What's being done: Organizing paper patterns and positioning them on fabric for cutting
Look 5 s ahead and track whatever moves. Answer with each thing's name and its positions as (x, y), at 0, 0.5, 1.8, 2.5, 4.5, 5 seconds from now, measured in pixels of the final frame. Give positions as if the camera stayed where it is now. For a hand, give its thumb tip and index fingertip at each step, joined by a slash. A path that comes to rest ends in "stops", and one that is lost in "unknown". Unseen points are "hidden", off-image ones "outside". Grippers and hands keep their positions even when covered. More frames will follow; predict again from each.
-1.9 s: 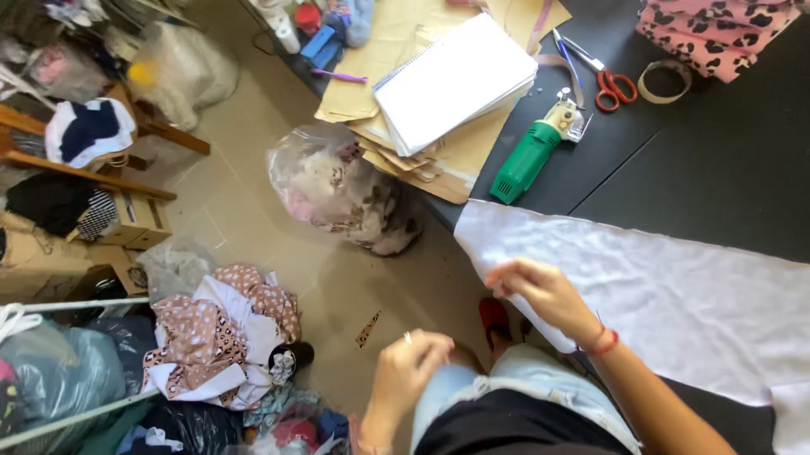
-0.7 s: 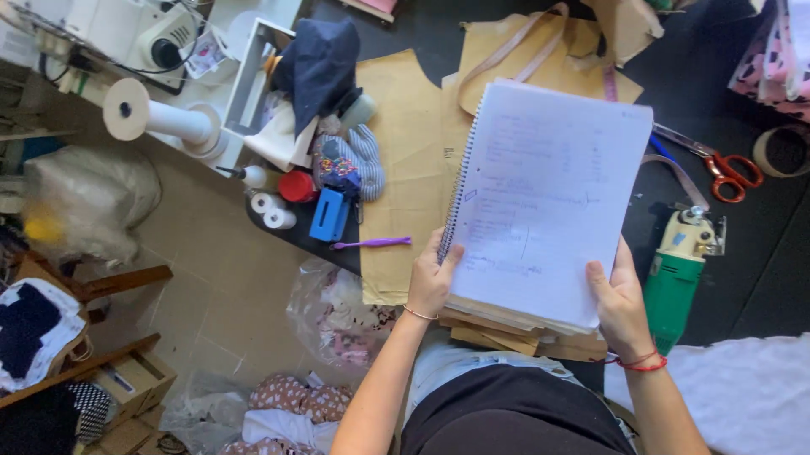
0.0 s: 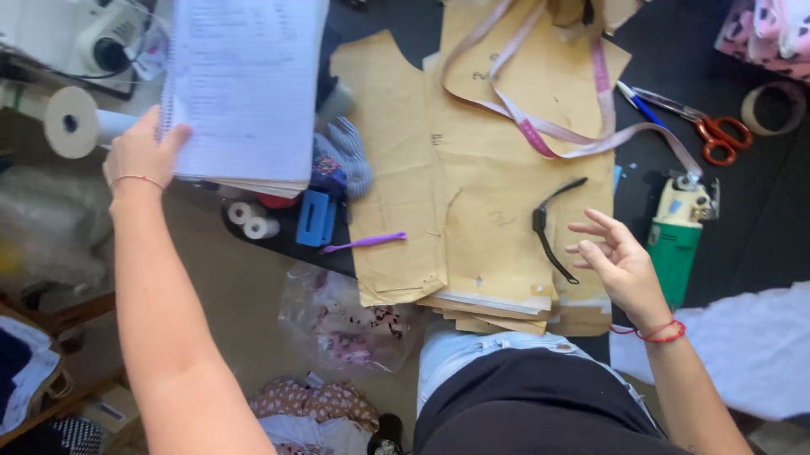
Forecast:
spiral notebook: (243, 76) (268, 65) stops
purple seam ripper: (367, 241) (367, 241) (367, 241) (367, 232) hidden (711, 436)
bunch of brown paper bodice patterns: (392, 171) (392, 171) (392, 171) (398, 190) hidden outside
left hand: (187, 127)/(168, 120) (324, 143)/(323, 121) unknown
right hand: (583, 245)/(586, 213) (541, 236)/(542, 219) (666, 127)/(671, 106) (437, 246)/(443, 228) (763, 242)/(624, 213) (802, 442)/outside

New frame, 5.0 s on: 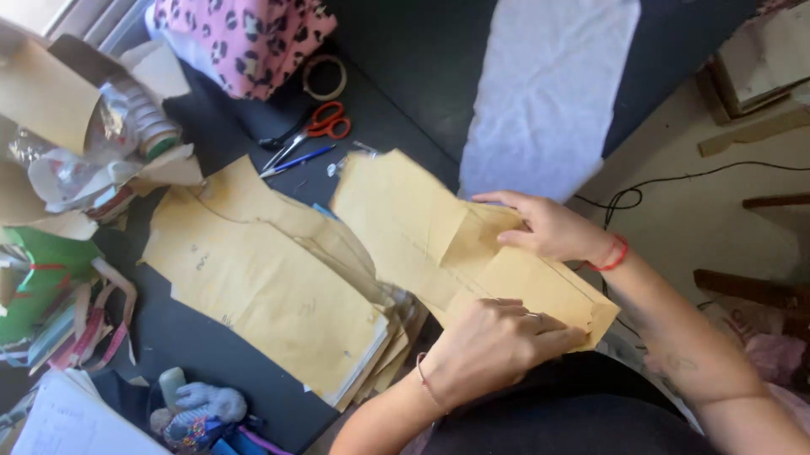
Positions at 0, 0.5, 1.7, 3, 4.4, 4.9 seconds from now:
bunch of brown paper bodice patterns: (462, 253) outside outside outside outside outside
left hand: (562, 361)/(572, 334) outside outside unknown
right hand: (504, 238)/(480, 201) outside outside outside outside outside

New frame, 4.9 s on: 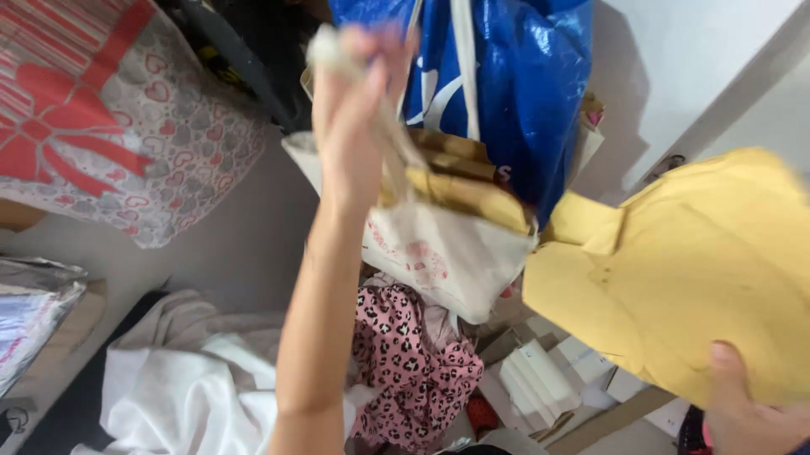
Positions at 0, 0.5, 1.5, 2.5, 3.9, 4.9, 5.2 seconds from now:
bunch of brown paper bodice patterns: (683, 272) (530, 160) hidden hidden hidden hidden hidden
cream tote bag with red print: (430, 240) (341, 379) (409, 236) (332, 363) hidden hidden hidden
left hand: (384, 86)/(365, 66) (274, 434)/(271, 368) outside outside outside outside outside
right hand: (723, 346)/(749, 347) (577, 189)/(611, 163) outside outside outside outside outside

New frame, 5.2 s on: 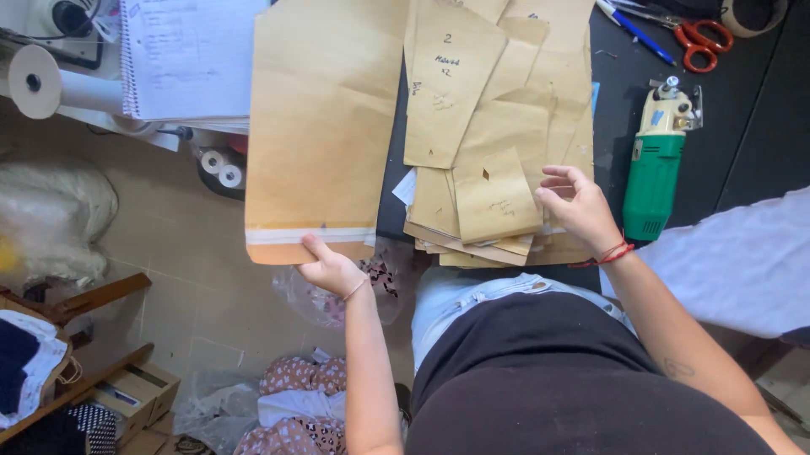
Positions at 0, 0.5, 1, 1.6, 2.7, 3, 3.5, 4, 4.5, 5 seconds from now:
large paper back pattern, size 12: (323, 126) (384, 89) stops
small paper sleeve pattern, size 2: (445, 82) (445, 82) (418, 73) (389, 93) hidden hidden hidden hidden hidden hidden
long folded paper sleeve pattern, size 10: (496, 177) (504, 176) (516, 169) (556, 147) (494, 84) stops
small taped paper sleeve pattern: hidden hidden (466, 50) (466, 50) (466, 50) (467, 30) (396, 26) (415, 19) stops
long paper sleeve pattern: hidden hidden hidden (536, 37) (500, 90) (456, 57) (422, 61) (428, 162) hidden hidden
small paper sleeve pattern, size XL: hidden hidden hidden hidden (625, 119) (625, 119) (625, 119) (625, 119) (570, 100) (606, 96)
large paper bodice patterns, size 10: hidden hidden hidden hidden (646, 45) (646, 45) (646, 45) (599, 62) (548, 74) (523, 112)
left hand: (310, 234)/(298, 236) (444, 201)/(453, 193) (410, 162)/(408, 134) (464, 197)/(475, 170) (499, 171)/(482, 115) (429, 139)/(435, 90) (439, 164)/(438, 124) (527, 204)/(469, 148) (469, 173)/(430, 127) (505, 214)/(463, 140)
right hand: (538, 192)/(544, 169) (525, 227)/(533, 211) (547, 210)/(548, 202) (590, 196)/(589, 201) (549, 165)/(562, 144) (526, 164)/(538, 140) (535, 153)/(565, 126) (512, 148)/(539, 108) (529, 154)/(545, 125) (522, 139)/(526, 118)

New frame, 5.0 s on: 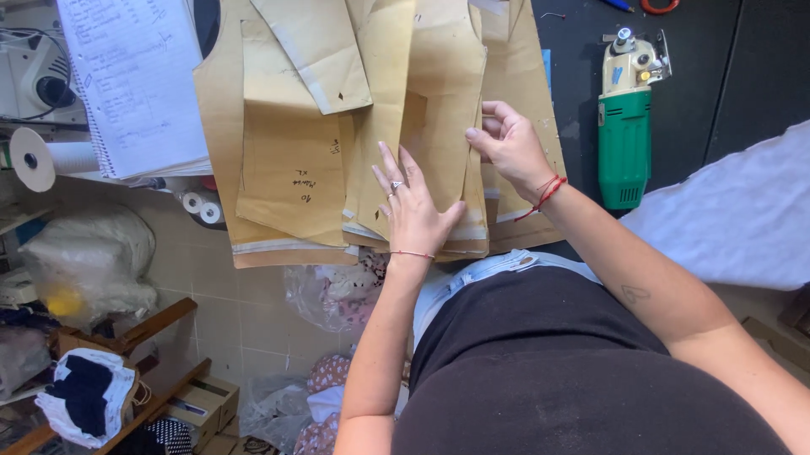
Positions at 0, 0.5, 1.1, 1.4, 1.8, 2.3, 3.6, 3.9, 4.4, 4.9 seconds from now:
large paper bodice patterns, size 10: (437, 114) (293, 118) (251, 131) hidden hidden hidden hidden hidden hidden hidden
large taped paper front pattern: hidden (409, 129) (340, 142) (268, 129) hidden hidden hidden hidden hidden hidden
large taped paper bodice pattern: hidden (477, 108) (402, 141) (388, 132) (226, 148) stops
paper bodice pattern marked T2: hidden hidden (452, 86) (452, 86) (452, 86) (443, 112) (315, 129) stops
small paper sleeve pattern, size L: hidden hidden hidden hidden hidden hidden (433, 144) (430, 147) (447, 183) (774, 142)
paper sleeve pattern, size 4: hidden hidden hidden hidden hidden hidden (446, 87) (446, 87) (446, 87) (450, 121)
left hand: (462, 210)/(402, 146) (274, 203)/(230, 147) (328, 213)/(300, 161) (242, 208)/(202, 169) (392, 227)/(390, 198) (455, 237)/(435, 163) (465, 215)/(402, 168) (459, 215)/(403, 162) (414, 209)/(415, 198) (473, 189)/(436, 149)
right hand: (466, 132)/(468, 107) (476, 141)/(477, 114) (423, 146)/(413, 115) (413, 142)/(406, 101) (422, 120)/(414, 98) (479, 139)/(480, 119) (484, 100)/(477, 96) (459, 159)/(451, 144) (522, 111)/(480, 138) (800, 183)/(797, 162)

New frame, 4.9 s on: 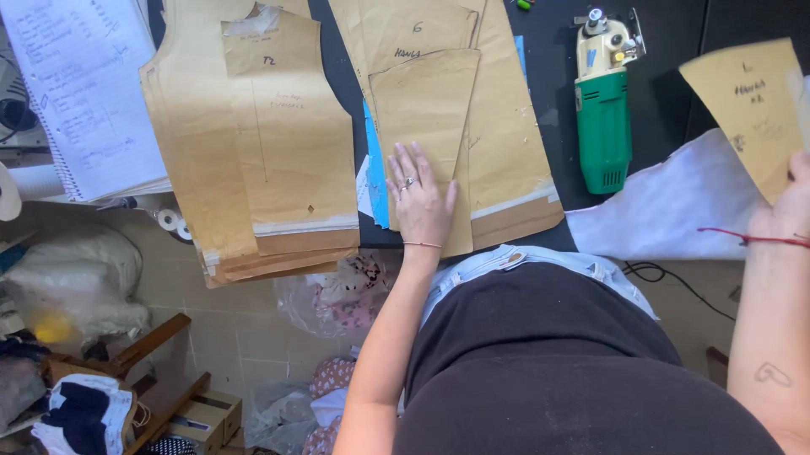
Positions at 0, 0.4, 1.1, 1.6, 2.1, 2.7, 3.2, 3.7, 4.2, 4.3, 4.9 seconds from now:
small paper sleeve pattern, size L: (753, 111) (741, 135) (741, 135) (741, 135) (741, 135) (741, 135) (741, 135) (741, 135) (741, 135) (750, 134) outside
paper sleeve pattern, size 4: (424, 114) (311, 111) (272, 150) (272, 150) hidden hidden hidden hidden hidden hidden hidden
paper sleeve patterns, size 6: (418, 32) (418, 32) (364, 72) (297, 91) hidden hidden hidden hidden hidden hidden hidden
long paper sleeve pattern, size 14: hidden (439, 239) (439, 239) (395, 125) (285, 123) stops
large paper back pattern, size 14: (509, 139) (509, 139) (509, 139) (509, 139) (444, 113) (424, 122) (342, 141) (371, 110) (395, 87) stops
blue folder: (376, 171) (376, 171) (376, 171) (376, 171) (376, 171) (376, 171) (450, 131) (448, 111) (495, 116) stops
white fabric: (690, 202) (690, 202) (690, 202) (690, 202) (690, 202) (690, 202) (690, 202) (690, 202) (690, 202) (690, 202) outside
left hand: (456, 181)/(414, 144) (319, 180)/(294, 142) (364, 200)/(333, 154) (365, 215)/(350, 182) (305, 213)/(241, 176) (442, 261)/(455, 197) (324, 259)/(314, 255) (391, 253)/(382, 233) (486, 241)/(501, 224) (545, 257)/(537, 254) (689, 286)/(655, 286)
right hand: (781, 151)/(777, 130) (551, 146)/(555, 110) (421, 167)/(415, 138) (425, 148)/(431, 107) (477, 143)/(489, 102) (492, 145)/(510, 113) (510, 122)/(530, 90) (408, 152)/(406, 96) (778, 131)/outside (751, 159)/outside outside

